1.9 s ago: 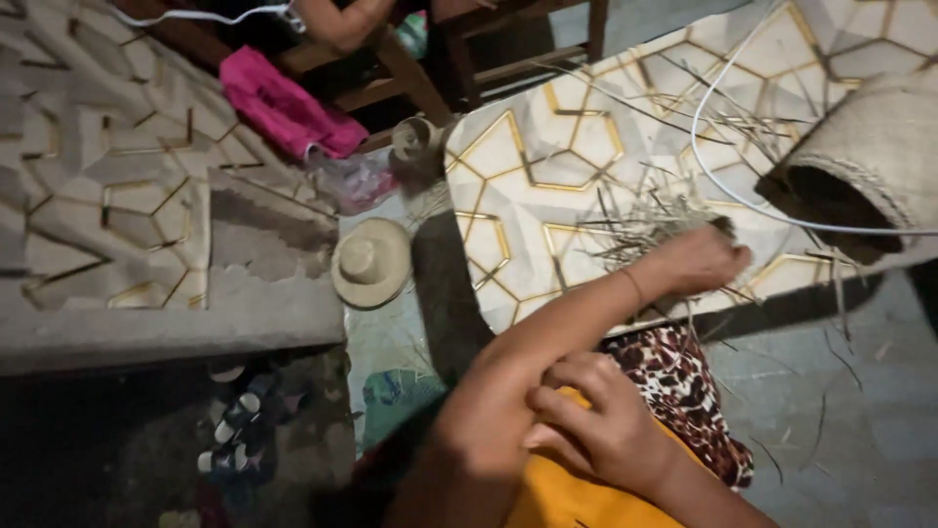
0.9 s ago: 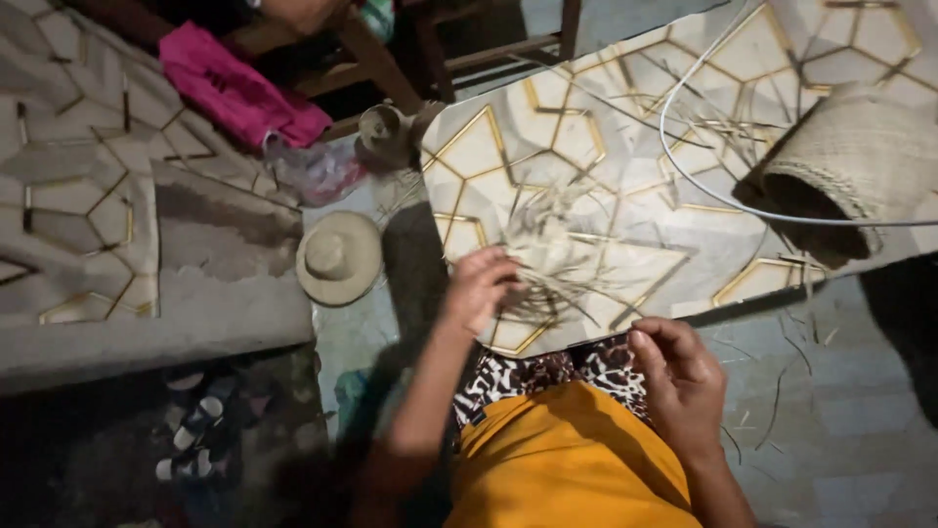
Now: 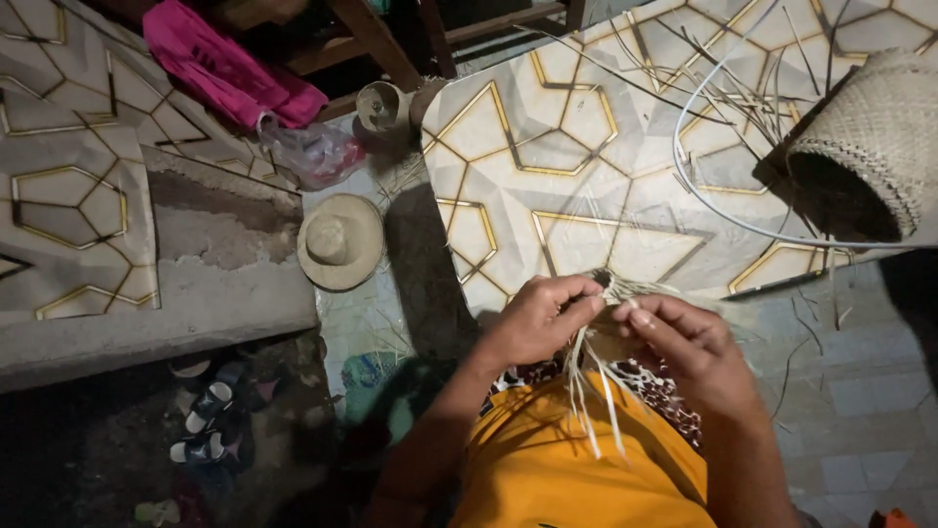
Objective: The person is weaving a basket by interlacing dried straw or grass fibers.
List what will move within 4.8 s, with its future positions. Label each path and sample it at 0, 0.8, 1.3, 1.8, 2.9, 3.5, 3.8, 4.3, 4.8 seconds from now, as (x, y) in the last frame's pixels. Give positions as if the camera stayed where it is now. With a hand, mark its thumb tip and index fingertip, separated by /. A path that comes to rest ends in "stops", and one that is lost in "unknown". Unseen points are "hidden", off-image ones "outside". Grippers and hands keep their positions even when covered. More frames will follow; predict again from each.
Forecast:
small unfinished straw basket with loose strands: (604, 304) (608, 283) (603, 276) (593, 266) (608, 265) (599, 261) (600, 260) (603, 257) (615, 261)
left hand: (602, 303)/(606, 307) (602, 303)/(605, 295) (595, 288)/(586, 294) (590, 264)/(588, 278) (605, 266)/(608, 281) (595, 280)/(592, 292) (600, 280)/(594, 293) (594, 281)/(595, 277) (597, 284)/(598, 276)
right hand: (636, 309)/(616, 315) (609, 323)/(614, 307) (585, 318)/(593, 313) (603, 286)/(608, 281) (610, 283)/(620, 282) (598, 290)/(598, 302) (603, 295)/(601, 304) (614, 283)/(611, 296) (627, 291)/(620, 316)

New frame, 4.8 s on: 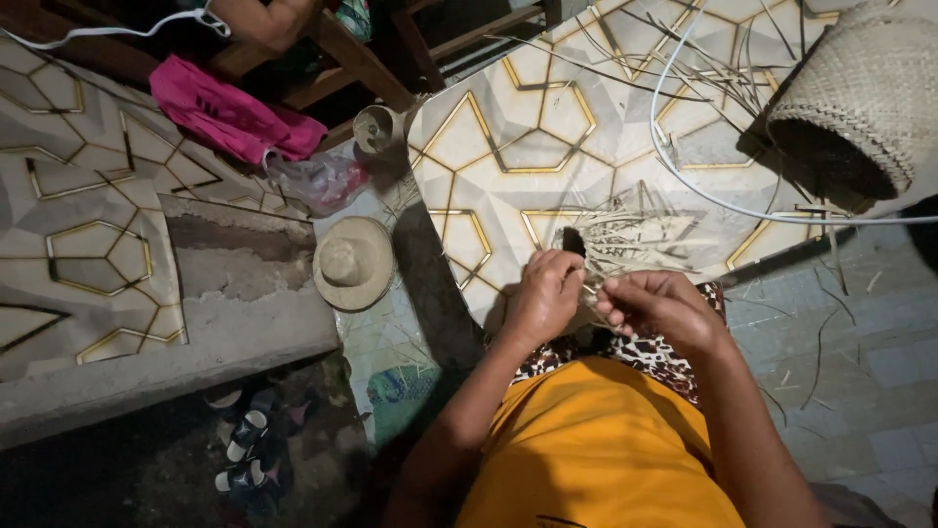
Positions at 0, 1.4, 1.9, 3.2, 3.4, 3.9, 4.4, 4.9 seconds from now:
small unfinished straw basket with loose strands: (594, 249) (607, 308) (605, 317) stops
left hand: (582, 274)/(582, 266) (599, 284)/(611, 279) (602, 290)/(616, 286) (604, 292)/(614, 290) (612, 295)/(619, 290) (604, 288)/(614, 279) stops
right hand: (604, 277)/(602, 303) (625, 293)/(628, 295) (615, 296)/(619, 292) (614, 306)/(614, 302) (613, 306)/(614, 302) (615, 301)/(611, 303) (609, 304)/(610, 298) (615, 300)/(616, 294)

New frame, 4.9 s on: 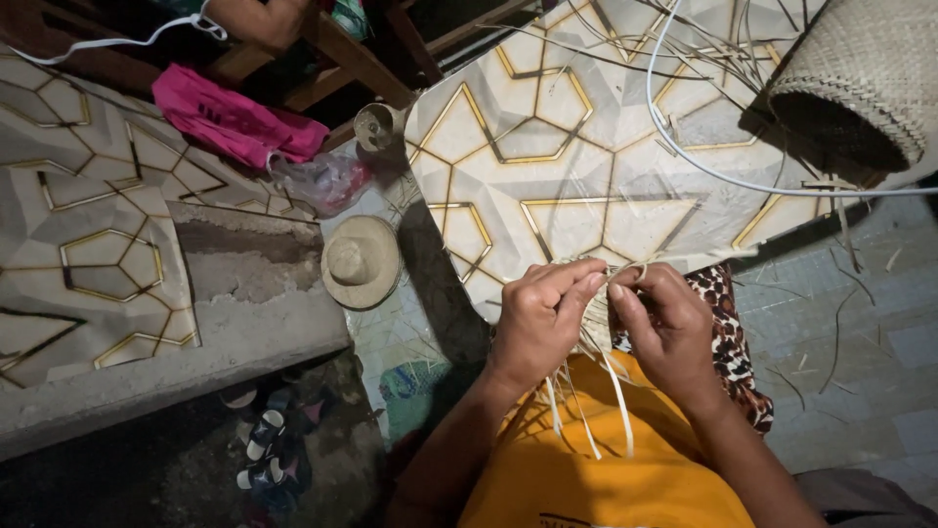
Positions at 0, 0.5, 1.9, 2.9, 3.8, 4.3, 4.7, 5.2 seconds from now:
small unfinished straw basket with loose strands: (599, 311) (599, 314) (607, 311) (610, 313) (608, 305) (609, 295) (608, 296) (610, 285)
left hand: (593, 275)/(606, 263) (595, 280)/(608, 267) (604, 321)/(622, 285) (599, 305)/(613, 282) (599, 292)/(619, 274) (599, 287)/(620, 272) stops
right hand: (613, 288)/(613, 282) (615, 289)/(616, 294) (634, 298)/(629, 309) (629, 296)/(625, 294) (622, 294)/(621, 291) (636, 286)/(632, 289) (624, 296)/(622, 295) (631, 295)/(636, 290)

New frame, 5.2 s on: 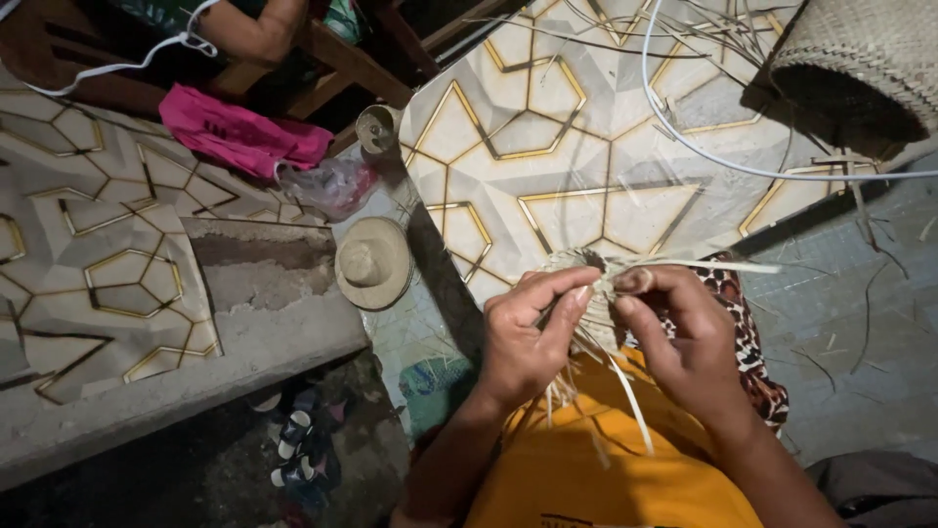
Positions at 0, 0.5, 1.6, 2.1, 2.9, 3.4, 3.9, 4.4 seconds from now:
small unfinished straw basket with loose strands: (592, 290) (583, 271) (600, 257) (579, 267) (566, 243) (583, 235) (560, 218) (577, 236)
left hand: (581, 287)/(598, 271) (589, 296)/(601, 274) (578, 273)/(569, 245) (574, 282)/(575, 273) (567, 254)/(558, 249) (572, 250)/(572, 255) (562, 246)/(554, 235) (573, 274)/(573, 260)
right hand: (616, 299)/(621, 293) (613, 298)/(625, 294) (592, 277)/(595, 271) (574, 288)/(583, 285) (573, 304)/(569, 309) (605, 325)/(596, 320) (601, 294)/(596, 272) (591, 273)/(598, 260)

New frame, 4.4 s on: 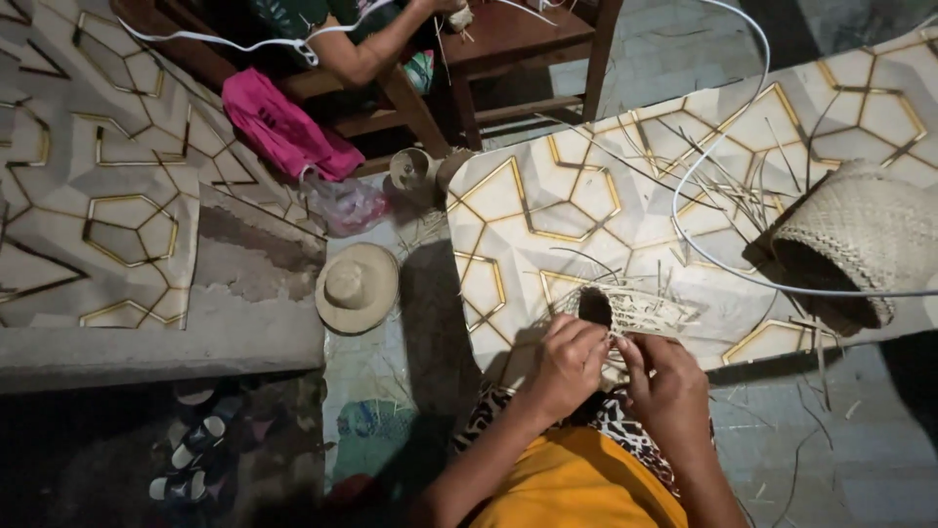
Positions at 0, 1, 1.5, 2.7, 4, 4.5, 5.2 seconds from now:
small unfinished straw basket with loose strands: (616, 311) (630, 344) (630, 344) (630, 329) (638, 336) (642, 349) (657, 357)
left hand: (603, 343)/(606, 330) (619, 337)/(622, 330) (625, 339)/(625, 326) (630, 345)/(622, 327) (607, 326)/(607, 316) (628, 346)/(631, 331) (644, 349)/(648, 338)
right hand: (623, 346)/(628, 337) (653, 323)/(659, 337) (644, 332)/(642, 333) (652, 344)/(634, 347) (695, 400)/(690, 413) (669, 343)/(664, 336) (673, 351)/(672, 351)

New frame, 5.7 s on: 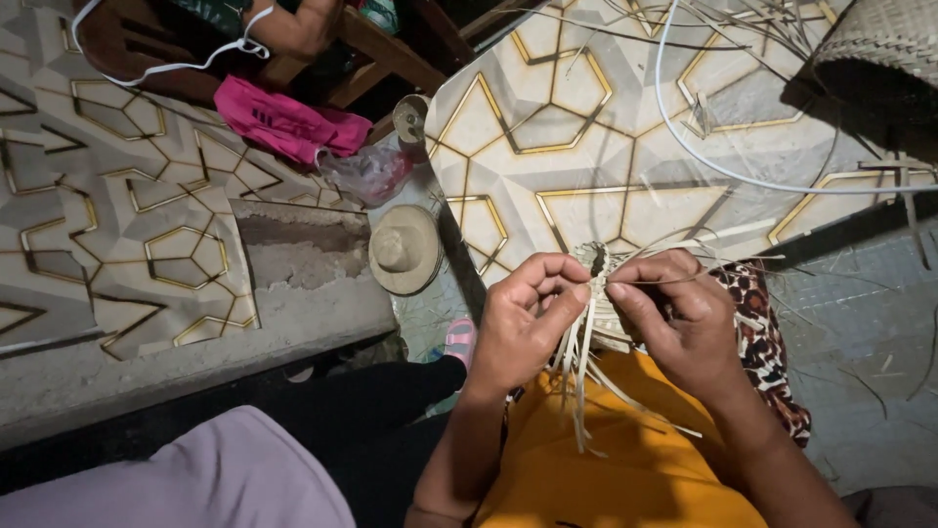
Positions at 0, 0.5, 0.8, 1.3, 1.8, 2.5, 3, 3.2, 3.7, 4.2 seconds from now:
small unfinished straw basket with loose strands: (602, 290) (603, 288) (603, 289) (612, 286) (613, 279) (614, 282) (612, 284) (610, 283) (611, 284) (608, 253)
left hand: (586, 290)/(588, 272) (588, 291)/(591, 273) (589, 289)/(591, 272) (598, 283)/(602, 272) (608, 289)/(608, 279) (601, 274)/(608, 273) (599, 278)/(606, 280) (600, 281)/(605, 273) (601, 276)/(606, 278) (597, 267)/(597, 264)
right hand: (611, 283)/(613, 276) (618, 283)/(617, 280) (616, 286)/(615, 283) (627, 283)/(627, 283) (623, 281)/(623, 281) (628, 288)/(624, 286) (629, 282)/(630, 282) (625, 285)/(625, 282) (635, 282)/(630, 286) (619, 287)/(635, 272)

